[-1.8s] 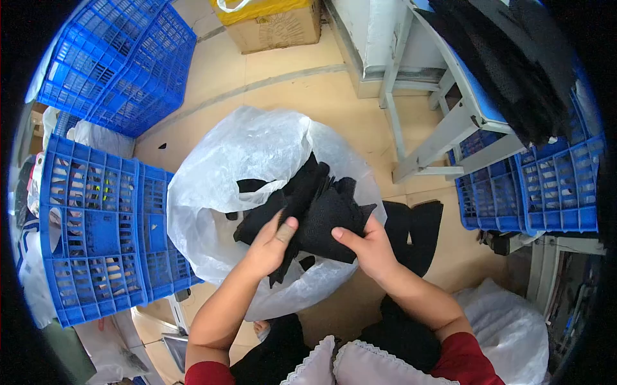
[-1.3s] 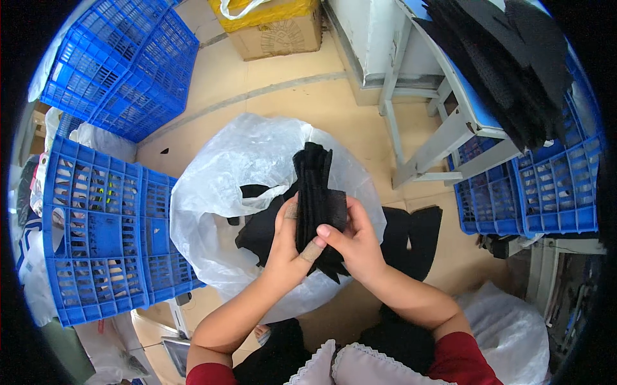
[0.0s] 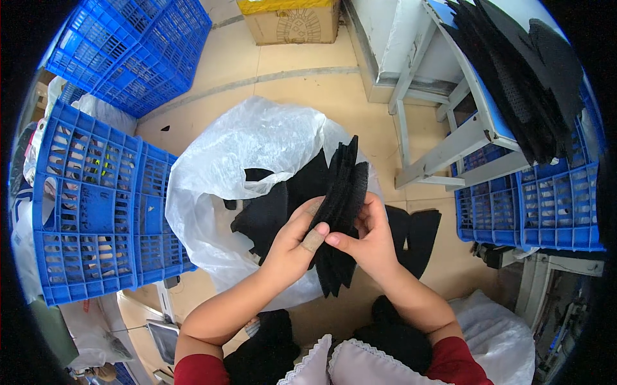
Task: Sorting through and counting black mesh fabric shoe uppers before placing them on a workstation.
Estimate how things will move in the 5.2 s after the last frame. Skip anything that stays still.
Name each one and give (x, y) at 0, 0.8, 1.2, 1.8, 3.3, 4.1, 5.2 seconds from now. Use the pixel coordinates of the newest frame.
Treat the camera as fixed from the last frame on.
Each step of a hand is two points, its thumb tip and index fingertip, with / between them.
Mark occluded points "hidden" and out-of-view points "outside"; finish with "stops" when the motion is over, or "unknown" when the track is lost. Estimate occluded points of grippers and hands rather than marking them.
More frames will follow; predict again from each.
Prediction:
thick stack of black mesh uppers: (339, 214) (338, 215) (335, 214) (335, 216) (324, 209) (414, 252) (453, 230)
left hand: (328, 227)/(329, 205) (322, 216)/(330, 202) (326, 217)/(333, 204) (326, 215)/(333, 200) (317, 218)/(314, 204) (376, 294)/(402, 286) (440, 210)/(466, 204)
right hand: (327, 237)/(347, 196) (337, 237)/(341, 223) (338, 240)/(343, 230) (334, 250)/(344, 230) (319, 262)/(319, 244) (444, 222)/(404, 227) (501, 219)/(476, 211)

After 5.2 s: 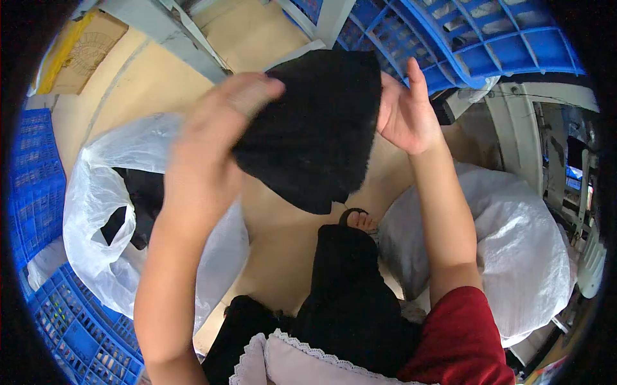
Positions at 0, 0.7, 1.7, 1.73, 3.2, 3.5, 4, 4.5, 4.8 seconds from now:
thick stack of black mesh uppers: (310, 127) (224, 141) (173, 138) (164, 139) (294, 169) (296, 165) (303, 126) (321, 149) (287, 149)
black mesh shoe upper: hidden (313, 156) (336, 128) (338, 122) hidden hidden hidden hidden hidden
large translucent white plastic bag: (145, 217) (145, 217) (145, 217) (145, 217) (145, 217) (145, 217) (145, 217) (148, 219) (159, 222)
left hand: (237, 127)/(269, 87) (165, 181)/(163, 124) (124, 174)/(102, 145) (119, 175)/(96, 148) (288, 232)/(309, 213) (291, 230)/(310, 214) (297, 203)/(314, 187) (241, 258)/(229, 232) (257, 259)/(250, 242)
right hand: (404, 60)/(354, 70) (334, 171)/(350, 151) (372, 127)/(364, 118) (377, 121)/(367, 112) (378, 127)/(327, 142) (355, 154)/(329, 148) (343, 158)/(335, 138) (353, 156)/(356, 136) (176, 209)/(182, 193)

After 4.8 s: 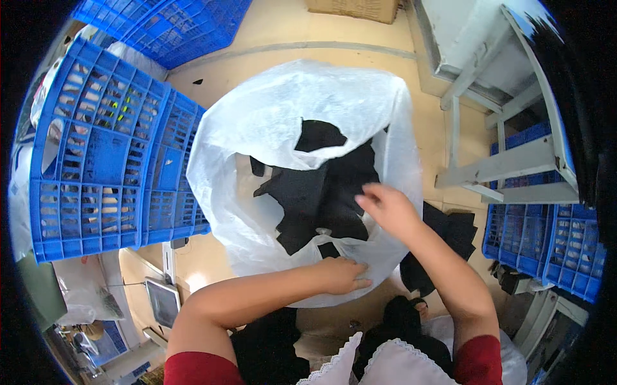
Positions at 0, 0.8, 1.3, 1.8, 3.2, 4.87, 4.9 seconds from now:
small stack of black mesh uppers: (318, 200) (321, 203) (341, 197) (349, 194) (338, 202) (333, 201) (329, 201)
left hand: (368, 284)/(361, 266) (294, 168)/(295, 144) (305, 216)/(293, 186) (315, 189)/(305, 162) (301, 209)/(305, 204) (309, 210)/(320, 194) (308, 213)/(319, 196)
right hand: (362, 200)/(369, 194) (353, 201)/(347, 194) (391, 181)/(387, 175) (396, 178)/(396, 175) (379, 198)/(381, 187) (359, 186)/(349, 186) (355, 187)/(345, 187)

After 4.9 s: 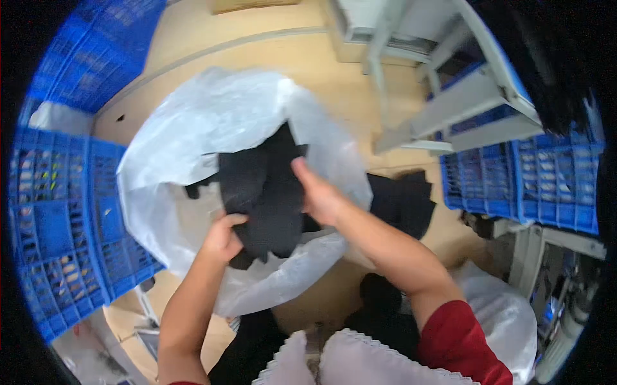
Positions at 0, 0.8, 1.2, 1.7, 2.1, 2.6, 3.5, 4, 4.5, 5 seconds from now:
small stack of black mesh uppers: (265, 200) (278, 195) (331, 185) (406, 223) (405, 223) (389, 234) stops
black mesh shoe upper: hidden hidden (251, 244) (278, 212) (287, 211) (284, 200) (360, 222) (375, 213) (377, 192) (348, 190)
left hand: (245, 219)/(253, 198) (258, 208)/(268, 203) (236, 198)/(242, 193) (257, 215)/(243, 195) (285, 222)/(298, 201) (246, 203)/(257, 197) (292, 234)/(315, 229) (310, 222)/(321, 205) (331, 181)/(334, 186) (290, 182)/(297, 174)
right hand: (284, 180)/(276, 182) (296, 166)/(292, 164) (365, 172)/(364, 144) (438, 231)/(438, 219) (430, 227)/(430, 217) (435, 221)/(455, 204) (395, 226)/(392, 214) (411, 216)/(411, 197) (434, 214)/(425, 227) (424, 215)/(416, 203)

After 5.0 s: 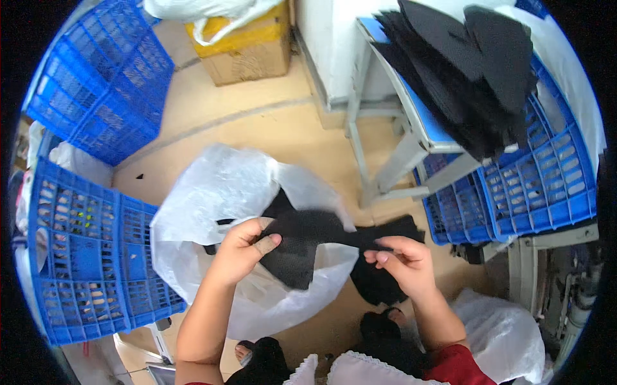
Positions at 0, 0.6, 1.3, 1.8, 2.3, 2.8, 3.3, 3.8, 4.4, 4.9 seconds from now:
black mesh shoe upper: (313, 241) (68, 270) (59, 285) (81, 299) (182, 288) (206, 274) (248, 284) (258, 284) (254, 260) (254, 260)
left hand: (279, 239)/(284, 232) (137, 227)/(129, 232) (114, 228)/(119, 218) (124, 230)/(137, 223) (187, 249)/(189, 242) (196, 250)/(200, 241) (218, 269)/(226, 264) (258, 266)/(259, 258) (238, 217)/(239, 208) (224, 214)/(221, 211)
right hand: (381, 254)/(375, 245) (232, 220)/(213, 210) (210, 204)/(221, 218) (242, 216)/(270, 241) (321, 240)/(300, 231) (325, 245)/(310, 233) (302, 274)/(296, 266) (288, 279)/(289, 266) (294, 218)/(287, 213) (285, 204)/(283, 190)

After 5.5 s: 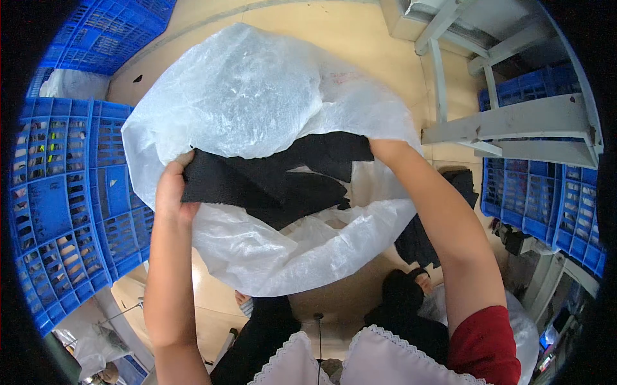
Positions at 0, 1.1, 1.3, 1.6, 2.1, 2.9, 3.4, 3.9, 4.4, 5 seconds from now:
black mesh shoe upper: (231, 181) (286, 212) (295, 193) (279, 199) (259, 182) (265, 209) (256, 195) (206, 188) (227, 191) (237, 219)
black mesh shoe upper: (337, 149) (402, 147) (352, 236) (328, 239) (285, 221) (291, 246) (274, 232) (219, 228) (233, 224) (248, 247)
black mesh shoe upper: hidden (324, 142) (324, 142) (324, 142) (334, 141) (311, 224) (276, 214) (212, 205) (248, 186) (244, 234)
black mesh shoe upper: hidden hidden hidden hidden hidden (321, 131) (321, 131) (302, 138) (337, 140) (308, 142)
left hand: (191, 149)/(200, 150) (251, 227)/(265, 208) (255, 217)/(275, 205) (236, 198)/(264, 196) (235, 216)/(234, 188) (245, 197)/(262, 201) (233, 217)/(239, 196) (172, 203)/(163, 154) (185, 207)/(195, 192) (197, 221)/(208, 209)
right hand: (358, 123)/(358, 103) (435, 204)/(426, 187) (389, 237)/(363, 226) (362, 254)/(336, 241) (343, 133)/(353, 120) (340, 254)/(318, 246) (321, 200)/(321, 193) (324, 145)/(315, 138) (378, 131)/(370, 132) (399, 160)/(382, 147)

